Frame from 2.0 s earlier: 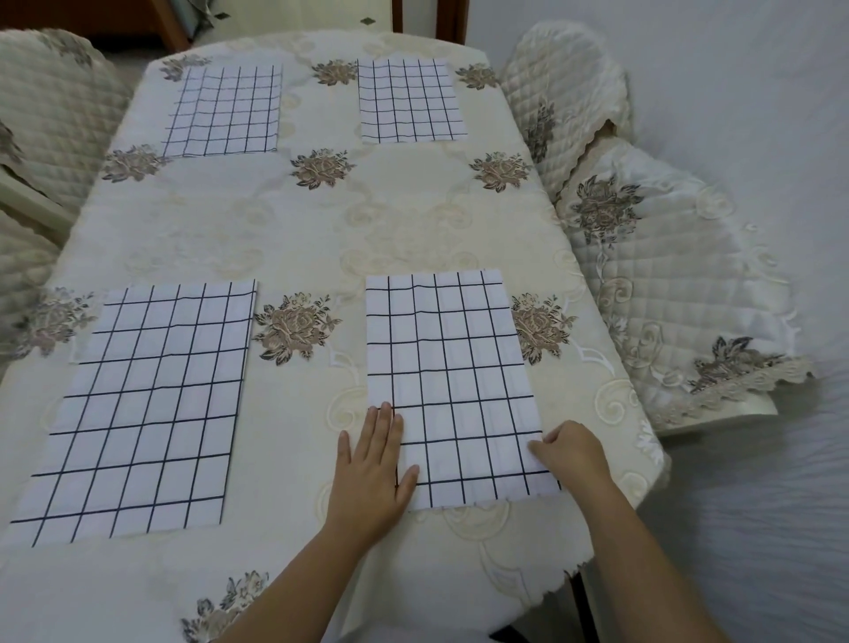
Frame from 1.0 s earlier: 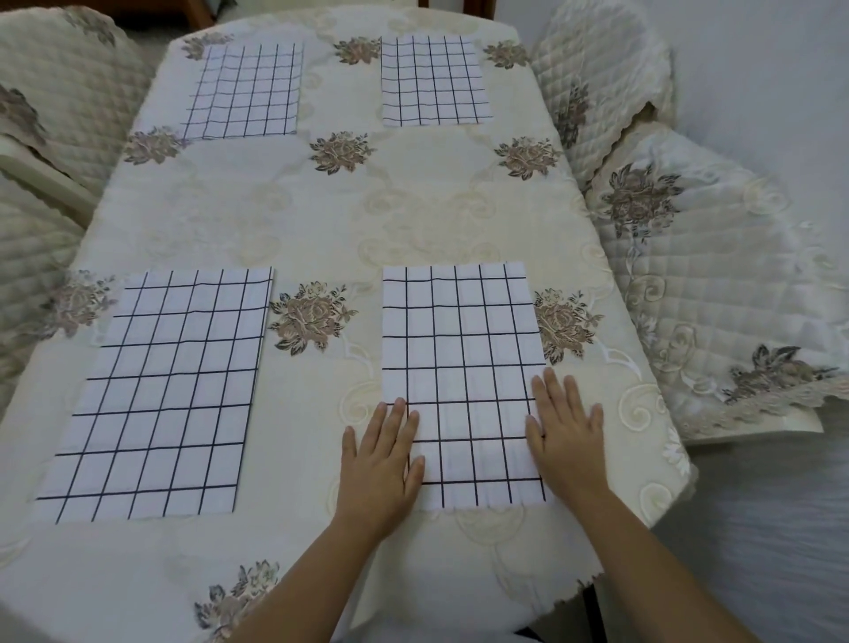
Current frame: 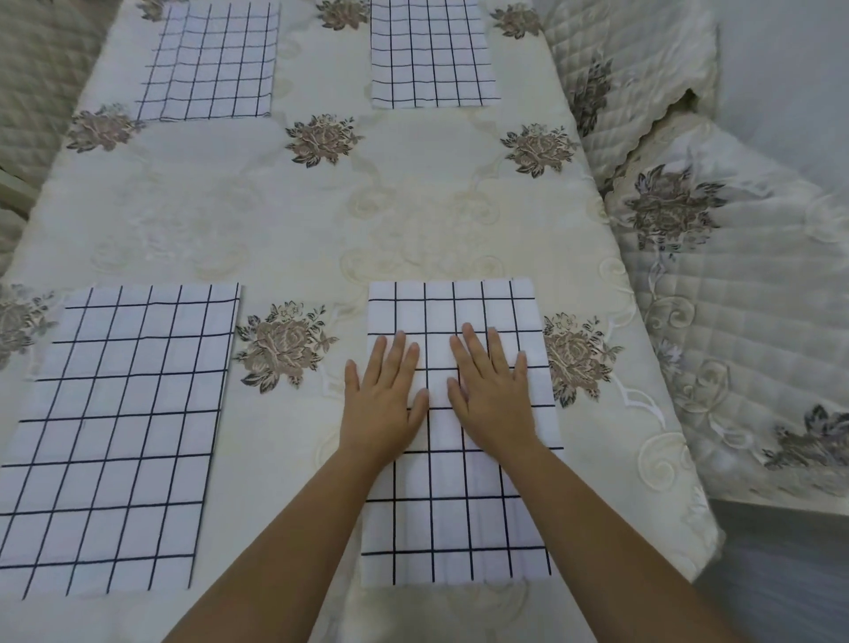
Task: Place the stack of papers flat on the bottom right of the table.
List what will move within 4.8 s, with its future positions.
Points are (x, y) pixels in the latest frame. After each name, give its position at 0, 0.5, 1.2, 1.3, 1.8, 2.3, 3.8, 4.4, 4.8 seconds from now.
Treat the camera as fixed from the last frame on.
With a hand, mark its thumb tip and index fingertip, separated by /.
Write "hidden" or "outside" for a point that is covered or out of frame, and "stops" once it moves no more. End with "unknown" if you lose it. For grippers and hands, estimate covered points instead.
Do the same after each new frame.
left hand: (424, 389)/(411, 350) (426, 328)/(405, 282) (370, 315)/(353, 278) (388, 316)/(373, 276) (415, 321)/(403, 284) (350, 352)/(327, 317) (390, 595)/(342, 468) (384, 590)/(370, 514) (393, 566)/(374, 515)
right hand: (451, 381)/(457, 345) (454, 321)/(461, 289) (529, 302)/(541, 273) (507, 301)/(521, 273) (435, 328)/(435, 296) (535, 320)/(545, 292) (527, 542)/(565, 466) (553, 576)/(551, 494) (563, 578)/(563, 510)

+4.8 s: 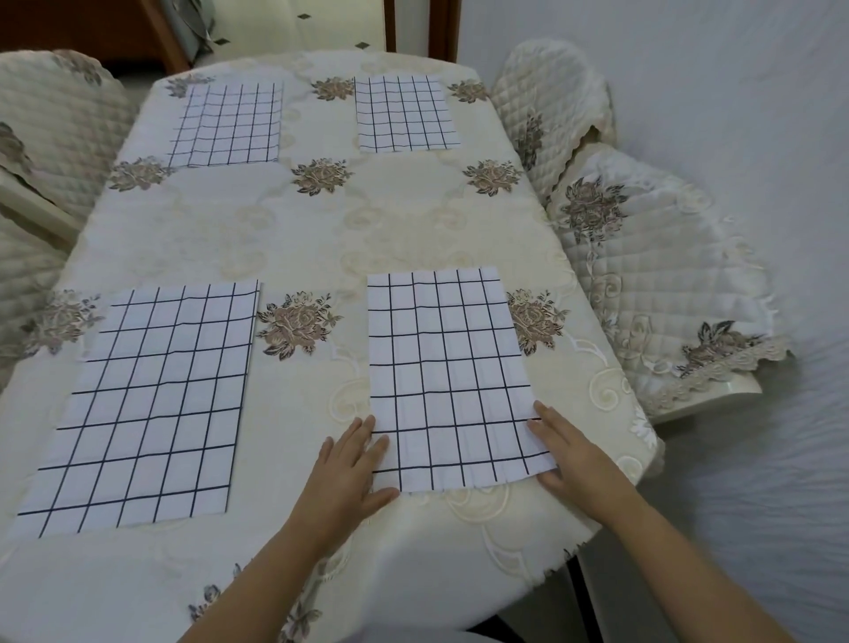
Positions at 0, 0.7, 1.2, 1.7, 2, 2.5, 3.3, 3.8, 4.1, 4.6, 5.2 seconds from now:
white grid-patterned sheet: (448, 370) (448, 371) (450, 347) (444, 335) (441, 328) stops
left hand: (399, 477)/(379, 451) (386, 436)/(380, 427) (383, 416)/(389, 406) (376, 392)/(379, 399) (370, 383)/(373, 391) (368, 379)/(369, 392) (421, 385)/(417, 369) (410, 352)/(391, 321) (423, 338)/(415, 304) (382, 296)/(372, 277) (395, 265)/(384, 239)
right hand: (540, 489)/(533, 428) (531, 429)/(536, 441) (536, 404)/(532, 406) (529, 384)/(524, 383) (525, 376)/(520, 376) (523, 374)/(519, 375) (430, 392)/(433, 364) (484, 346)/(490, 336) (420, 333)/(417, 309) (485, 280)/(492, 274) (453, 255)/(455, 242)

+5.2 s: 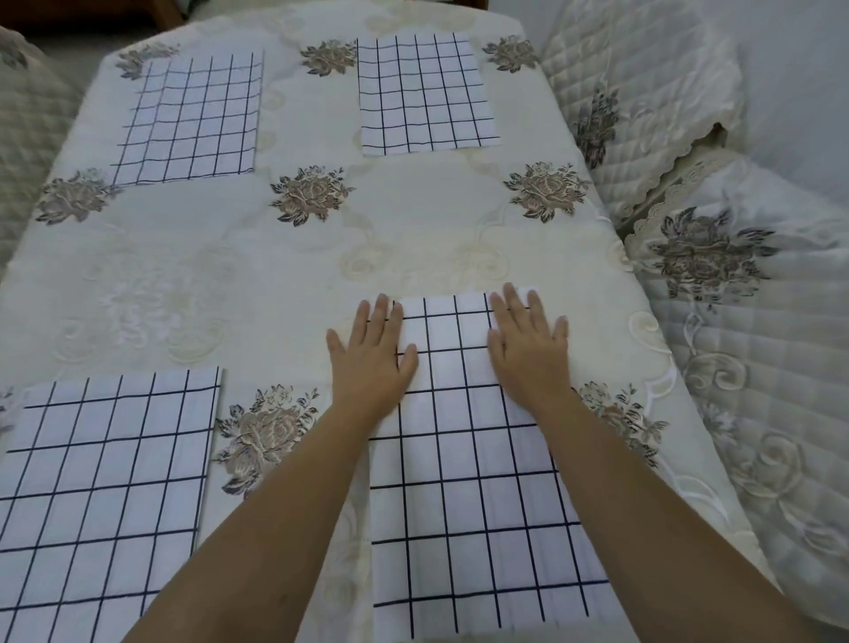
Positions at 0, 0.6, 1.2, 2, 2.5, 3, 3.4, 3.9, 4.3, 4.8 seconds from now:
white grid-patterned sheet: (80, 524) (80, 524) (80, 524) (80, 524) (80, 524) (91, 550) (93, 545) (111, 499) (124, 490) (134, 479)
left hand: (409, 340)/(394, 298) (359, 422)/(336, 367) (373, 638)/(328, 533) outside outside outside outside outside/(133, 595) outside/(94, 561) outside/(52, 520)
right hand: (492, 329)/(494, 298) (582, 389)/(590, 349) (585, 563)/(623, 499) outside outside/(217, 642) outside (155, 632)/(169, 621) (190, 574)/(201, 570) (204, 560)/(205, 562) (212, 553)/(211, 558)

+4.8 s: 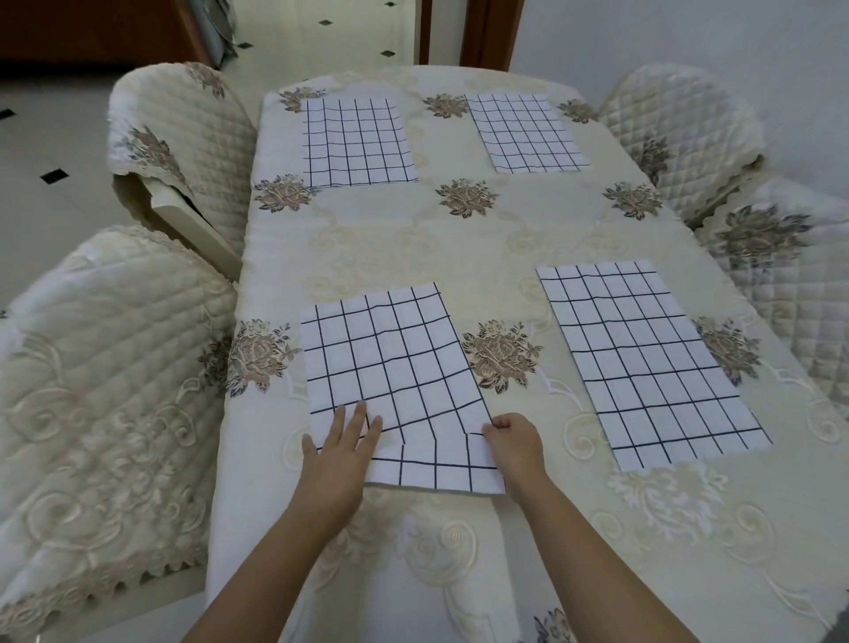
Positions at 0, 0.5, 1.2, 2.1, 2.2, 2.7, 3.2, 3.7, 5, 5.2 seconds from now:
white grid-patterned sheet: (395, 388) (402, 385) (405, 373) (407, 385) stops
left hand: (342, 466)/(373, 402) (330, 478)/(364, 415) (335, 439)/(363, 396) (383, 512)/(373, 450) (380, 505)/(372, 446) (376, 500)/(367, 442) (378, 462)/(390, 443) (402, 426)/(389, 399) (380, 365)/(344, 323) (376, 404)/(326, 353)
right hand: (486, 425)/(488, 427) (489, 425)/(491, 429) (489, 419)/(492, 427) (495, 457)/(516, 469) (499, 460)/(518, 473) (496, 463)/(517, 475) (449, 465)/(447, 448) (423, 431)/(428, 392) (443, 364)/(465, 315) (461, 399)/(499, 339)

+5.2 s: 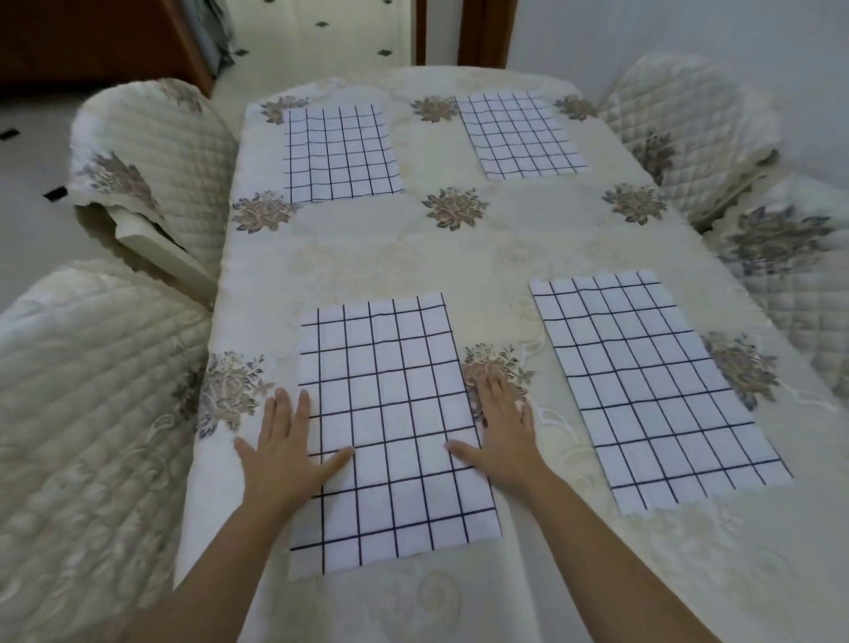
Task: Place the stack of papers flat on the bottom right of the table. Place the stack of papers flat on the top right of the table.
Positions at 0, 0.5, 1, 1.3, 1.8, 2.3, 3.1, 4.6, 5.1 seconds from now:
left hand: (352, 443)/(301, 387) (405, 572)/(366, 526) outside/(463, 608) outside/(474, 619) outside outside outside outside outside
right hand: (443, 435)/(485, 367) (473, 567)/(513, 478) (531, 622)/(520, 545) (543, 605)/(546, 587) outside outside outside (14, 2)/outside outside

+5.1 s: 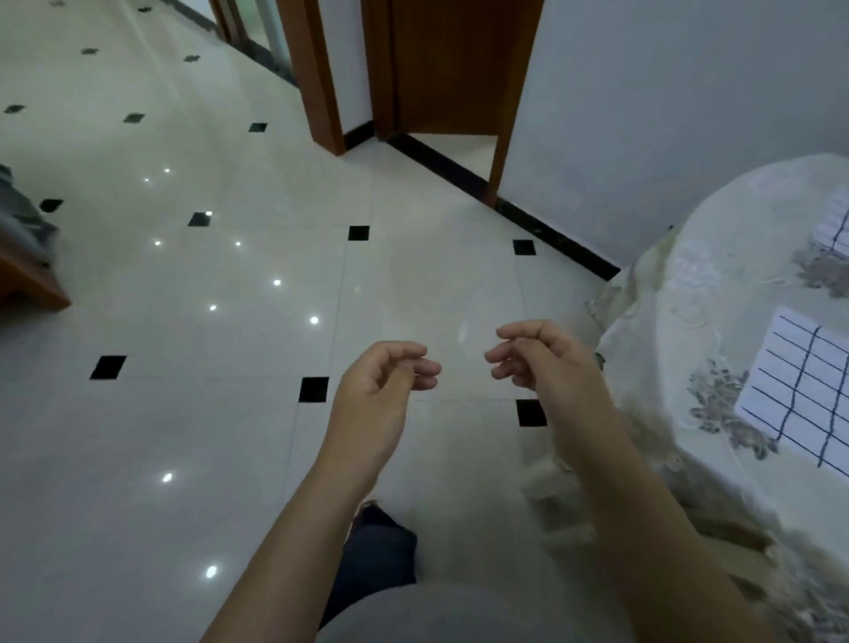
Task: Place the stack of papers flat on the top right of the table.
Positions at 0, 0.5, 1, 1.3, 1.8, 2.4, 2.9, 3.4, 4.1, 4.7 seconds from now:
white grid-patterned sheet: (809, 395) (809, 395) (809, 395) (809, 395) (809, 395) (809, 395) outside outside outside outside
left hand: (410, 346)/(435, 336) (549, 169)/(569, 167) (731, 123)/(748, 126) (797, 138)/(812, 135) outside outside/(846, 330) (838, 339)/(848, 321) (834, 327)/(848, 314) (848, 328)/outside outside
right hand: (512, 330)/(491, 323) (625, 197)/(609, 182) (776, 134)/(771, 114) (844, 170)/outside outside outside/(842, 416) (842, 430)/(830, 416) (845, 425)/(844, 410) outside (844, 402)/outside

